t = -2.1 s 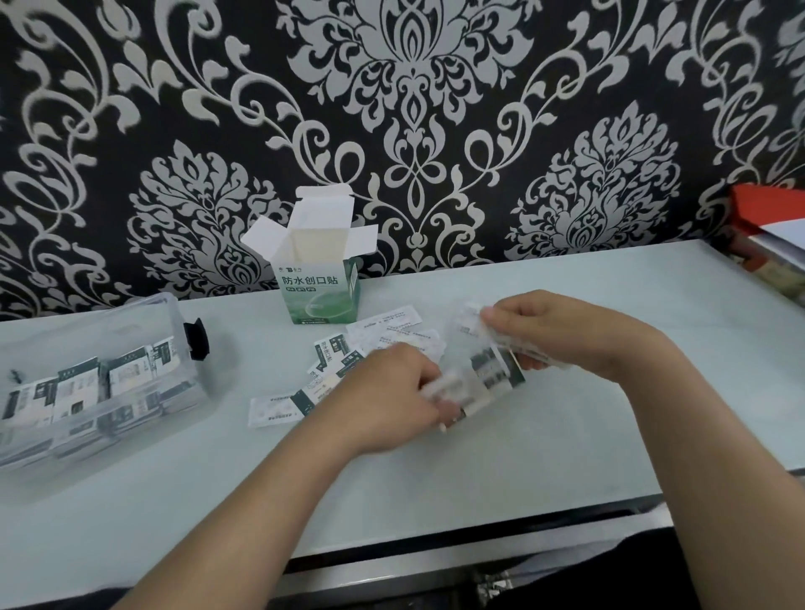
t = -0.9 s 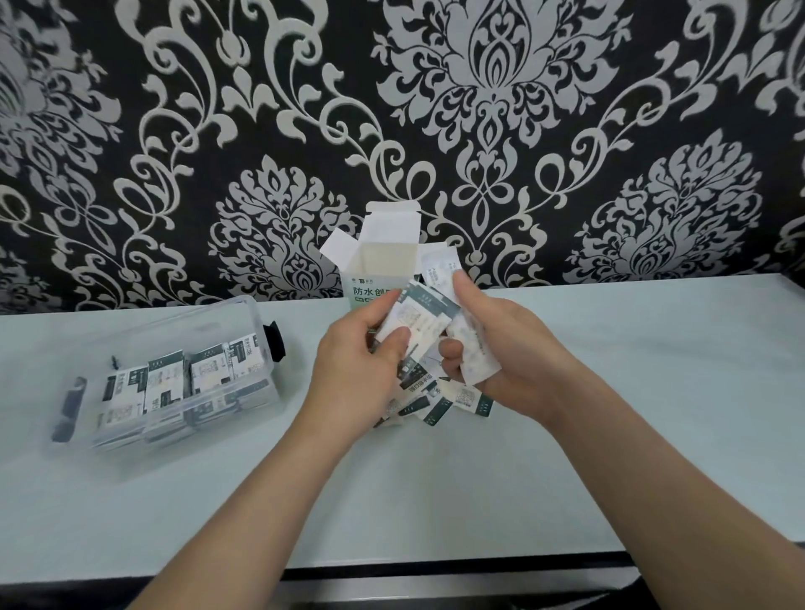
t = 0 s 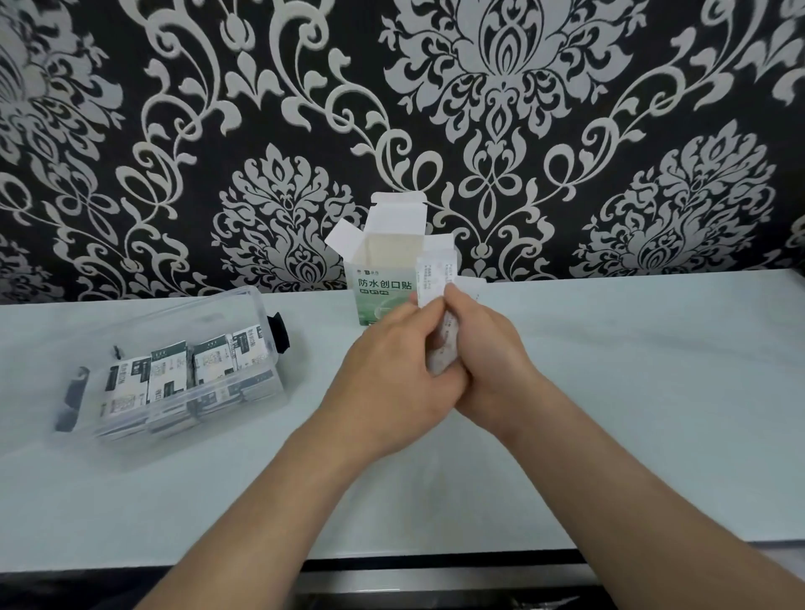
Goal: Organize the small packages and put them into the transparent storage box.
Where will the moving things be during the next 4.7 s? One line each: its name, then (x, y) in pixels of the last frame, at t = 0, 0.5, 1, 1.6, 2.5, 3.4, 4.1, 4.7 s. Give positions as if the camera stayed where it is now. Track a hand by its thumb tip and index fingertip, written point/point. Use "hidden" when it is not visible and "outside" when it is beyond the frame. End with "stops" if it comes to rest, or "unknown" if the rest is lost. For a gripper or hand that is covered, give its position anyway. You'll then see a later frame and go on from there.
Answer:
stack of white and green bandage packets: (439, 314) (430, 343) (418, 348) (406, 352) (394, 331) (284, 319) (202, 331) (185, 357)
left hand: (460, 352)/(460, 310) (449, 399)/(460, 287) (441, 392)/(429, 297) (458, 401)/(422, 305) (417, 328)/(395, 271) (269, 283)/(264, 259) (108, 321)/(140, 290) (136, 368)/(181, 371)
right hand: (435, 288)/(400, 299) (412, 357)/(387, 358) (396, 358)/(383, 359) (382, 338)/(387, 356) (377, 342)/(393, 339) (281, 355)/(306, 335) (215, 322)/(204, 314) (212, 346)/(207, 346)

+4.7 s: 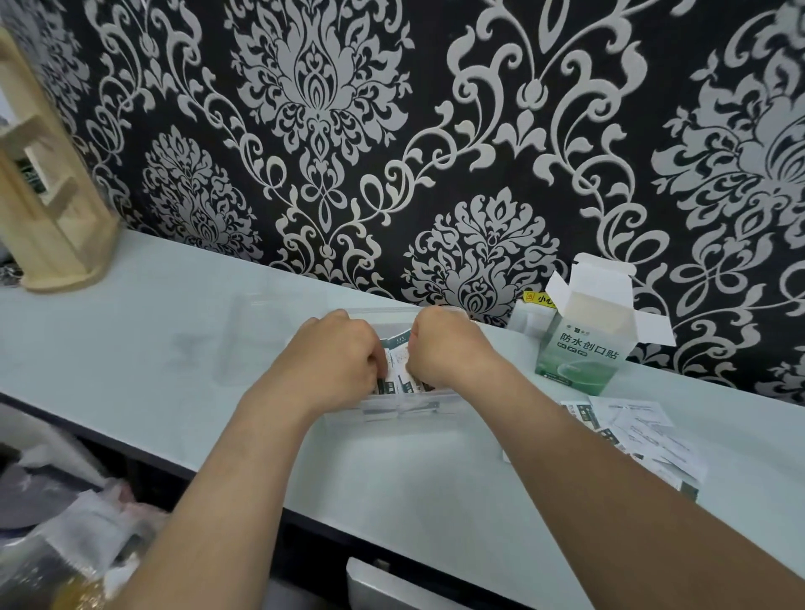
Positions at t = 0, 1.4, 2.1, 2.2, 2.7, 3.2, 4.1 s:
stack of white and green bandage packets: hidden (623, 452) (629, 437) (637, 424) (648, 408) (637, 412) (605, 424)
left hand: (368, 355)/(394, 368) (615, 481)/(610, 440) (625, 427)/(595, 450) (631, 401)/(619, 433) (645, 377)/(642, 380) (640, 379)/(649, 387) (602, 407)/(592, 426)
right hand: (419, 353)/(415, 352) (633, 465)/(605, 412) (652, 438)/(643, 426) (662, 423)/(654, 424) (663, 400)/(677, 406) (655, 415)/(645, 397) (662, 481)/(677, 445)

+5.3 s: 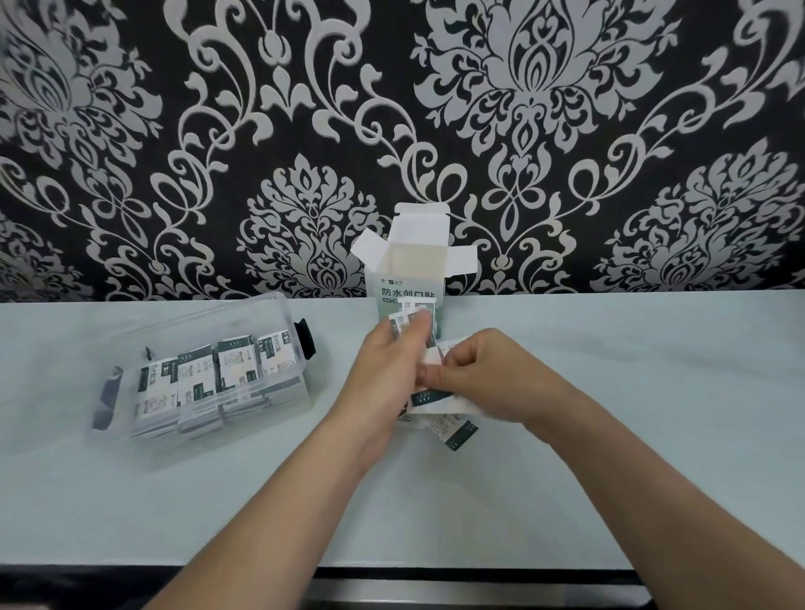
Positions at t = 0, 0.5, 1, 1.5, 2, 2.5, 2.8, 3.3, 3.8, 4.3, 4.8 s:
stack of white and green bandage packets: (425, 356) (421, 362) (434, 348) (481, 370) (465, 353) (445, 372) (431, 352) (413, 335) (373, 354) (352, 338) (268, 347)
left hand: (422, 313)/(443, 320) (415, 307)/(448, 334) (430, 308)/(460, 309) (405, 396)/(398, 347) (396, 353)/(421, 326) (427, 348)/(446, 299) (402, 340)/(421, 325) (425, 324)/(424, 298) (376, 316)/(378, 322) (396, 408)/(346, 247) (315, 389)/(283, 261)
right hand: (405, 374)/(462, 395) (432, 360)/(421, 358) (419, 330)/(395, 342) (484, 378)/(471, 386) (460, 352)/(453, 367) (423, 335)/(415, 371) (447, 336)/(435, 345) (434, 324)/(416, 324) (366, 359)/(379, 375) (347, 337)/(351, 338) (255, 349)/(274, 341)

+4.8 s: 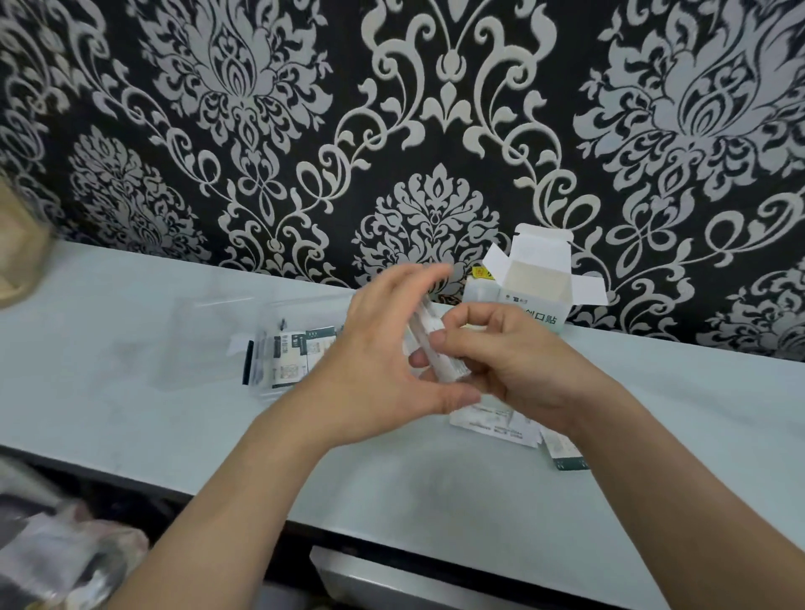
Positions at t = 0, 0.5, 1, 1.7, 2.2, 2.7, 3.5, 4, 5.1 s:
stack of white and green bandage packets: (436, 342) (386, 312) (387, 328) (378, 345) hidden hidden hidden hidden hidden
stack of white and green bandage packets: (528, 431) (528, 431) (528, 431) (528, 431) (528, 431) (541, 415) (540, 409) (535, 400) (526, 423)
left hand: (481, 390)/(465, 266) (366, 292)/(365, 269) (381, 315)/(374, 285) (351, 316)/(382, 319) (366, 340)/(395, 363) (571, 462)/(534, 393) (543, 396)/(540, 353) (566, 383)/(553, 345) (546, 454)/(533, 389)
right hand: (422, 342)/(439, 337) (388, 359)/(388, 322) (405, 355)/(400, 355) (393, 338)/(390, 351) (463, 340)/(472, 344) (529, 432)/(527, 360) (563, 403)/(535, 395) (544, 375)/(544, 344) (517, 449)/(502, 394)

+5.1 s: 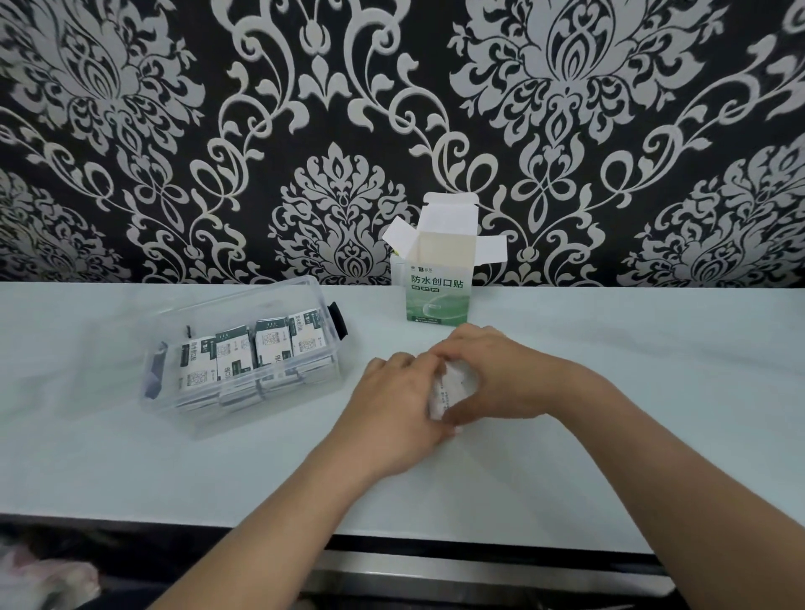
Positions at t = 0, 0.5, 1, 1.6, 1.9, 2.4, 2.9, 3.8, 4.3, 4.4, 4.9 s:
stack of white and green bandage packets: (450, 390) (436, 400) (438, 407) (484, 386) (480, 385) (459, 437) (464, 372) (454, 311) (455, 356) (454, 355) (461, 352)
left hand: (462, 417)/(448, 356) (414, 431)/(423, 374) (428, 427)/(414, 409) (425, 434)/(431, 420) (424, 435)/(432, 408) (414, 429)/(421, 413) (418, 387)/(438, 347) (450, 338)/(459, 339) (448, 362)/(450, 305) (440, 364)/(449, 310) (454, 349)/(467, 332)
right hand: (436, 416)/(421, 365) (444, 419)/(424, 355) (432, 432)/(443, 398) (485, 398)/(483, 386) (482, 402)/(475, 390) (460, 446)/(480, 431) (475, 396)/(450, 370) (464, 299)/(423, 309) (447, 330)/(428, 359) (450, 319)/(436, 351) (471, 302)/(461, 330)

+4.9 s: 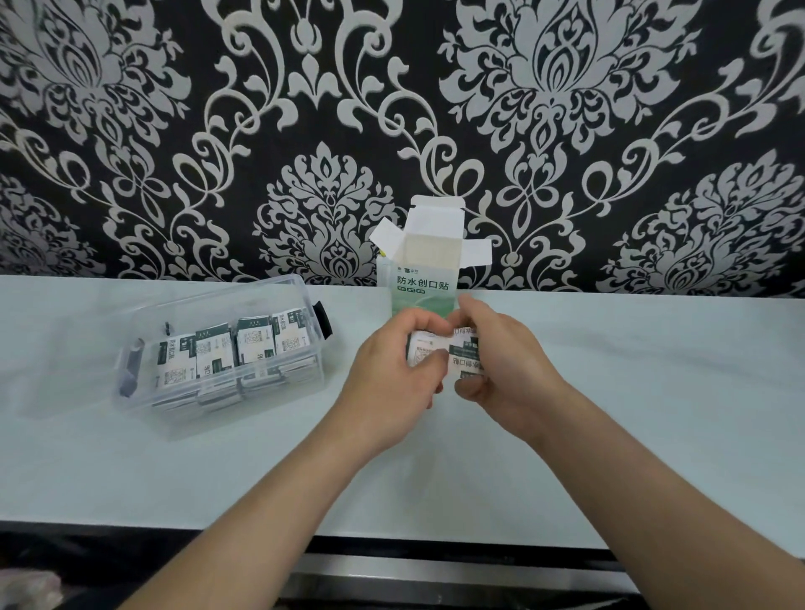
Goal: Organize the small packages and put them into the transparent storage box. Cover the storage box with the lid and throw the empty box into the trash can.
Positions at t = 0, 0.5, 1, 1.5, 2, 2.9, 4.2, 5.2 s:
stack of white and green bandage packets: (447, 351) (417, 339) (375, 321) (300, 297) (285, 315) (294, 329) hidden hidden
transparent plastic lid: (76, 361) (76, 361) (76, 361) (76, 361) (76, 361) (76, 361) (61, 362) (217, 291)
left hand: (439, 349)/(452, 332) (397, 345)/(424, 314) (372, 316)/(363, 279) (310, 299)/(297, 265) (288, 327)/(277, 287) (279, 318)/(285, 298) (31, 383)/(24, 348) (140, 300)/(140, 274)
right hand: (456, 303)/(446, 330) (425, 361)/(415, 323) (408, 333)/(396, 321) (332, 320)/(333, 307) (329, 322)/(309, 309) (328, 317)/(312, 329) (114, 319)/(141, 318) (304, 267)/(301, 272)

